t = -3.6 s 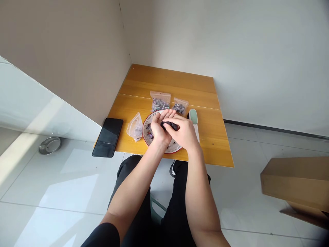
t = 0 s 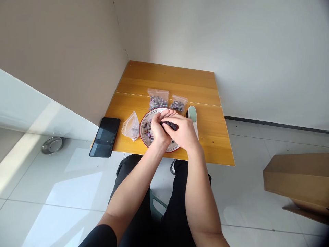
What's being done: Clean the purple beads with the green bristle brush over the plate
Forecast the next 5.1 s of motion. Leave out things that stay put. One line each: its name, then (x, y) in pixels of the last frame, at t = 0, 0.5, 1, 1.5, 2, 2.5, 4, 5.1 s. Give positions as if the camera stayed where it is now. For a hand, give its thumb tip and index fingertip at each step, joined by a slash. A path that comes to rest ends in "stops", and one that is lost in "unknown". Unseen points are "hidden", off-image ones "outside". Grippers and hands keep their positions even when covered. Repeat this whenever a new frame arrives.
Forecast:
black cloth: (171, 126) (170, 122) (213, 115) (207, 126) stops
small handful of purple beads: hidden hidden (161, 125) (143, 121) (105, 119) (108, 119) hidden hidden
left hand: (160, 114)/(168, 112) (159, 112)/(165, 111) (157, 110)/(163, 108) (135, 101)/(142, 96) (90, 96)/(99, 94) (95, 94)/(110, 94) (117, 89)/(134, 98) (118, 90)/(135, 99)
right hand: (166, 123)/(160, 120) (167, 120)/(160, 117) (211, 114)/(211, 110) (182, 112)/(179, 108) (140, 129)/(127, 122) (137, 128)/(132, 129) (139, 126)/(135, 127) (144, 125)/(138, 124)

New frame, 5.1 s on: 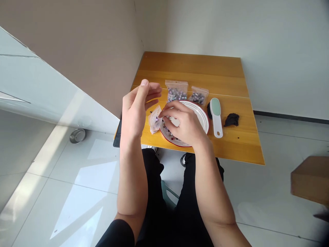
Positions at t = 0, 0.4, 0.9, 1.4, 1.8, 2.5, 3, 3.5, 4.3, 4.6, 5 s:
green and white bristle brush: (216, 115) (216, 115) (216, 115) (216, 115) (216, 115) (216, 115) (216, 115) (214, 108) (185, 109) (190, 110) (189, 112)
left hand: (148, 79)/(162, 89) (154, 74)/(169, 87) (168, 80)/(185, 91) (188, 98)/(199, 108) (182, 99)/(191, 106) (177, 100)/(195, 101) (168, 99)/(185, 95) (165, 99)/(184, 87) (161, 100)/(179, 87) stops
right hand: (167, 117)/(160, 117) (173, 130)/(176, 114) (164, 124)/(164, 115) unknown

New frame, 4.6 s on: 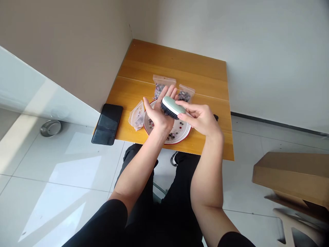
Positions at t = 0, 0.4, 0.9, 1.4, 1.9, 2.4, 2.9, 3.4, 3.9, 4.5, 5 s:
green and white bristle brush: (174, 108) (174, 110) (174, 110) (173, 110) (178, 107) (181, 108) (182, 108) (183, 111) (182, 112) (186, 108) (184, 110)
left hand: (146, 97)/(168, 84) (147, 97)/(167, 84) (147, 97)/(165, 82) (148, 98)/(168, 85) (150, 99)/(170, 84) (152, 98)/(172, 84) (149, 97)/(170, 84) (150, 97)/(172, 84) (151, 97)/(172, 84) (153, 95)/(174, 85) (150, 96)/(168, 84)

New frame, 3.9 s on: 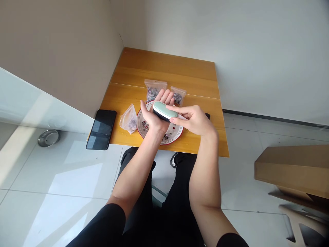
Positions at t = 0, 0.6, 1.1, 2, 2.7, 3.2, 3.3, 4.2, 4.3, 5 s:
black cloth: (208, 116) (208, 116) (208, 116) (208, 116) hidden hidden hidden (207, 117) (207, 116) (167, 112)
green and white bristle brush: (166, 112) (168, 108) (166, 110) (165, 110) (196, 99) (202, 104) (200, 104) (194, 105) stops
right hand: (171, 120)/(166, 104) (172, 117)/(168, 102) (169, 118)/(163, 103) (170, 118)/(165, 103) (184, 109)/(183, 93) (196, 104)/(198, 97) (193, 105)/(196, 98) (203, 119)/(201, 115) (204, 119)/(202, 115) (166, 113)/(158, 108)

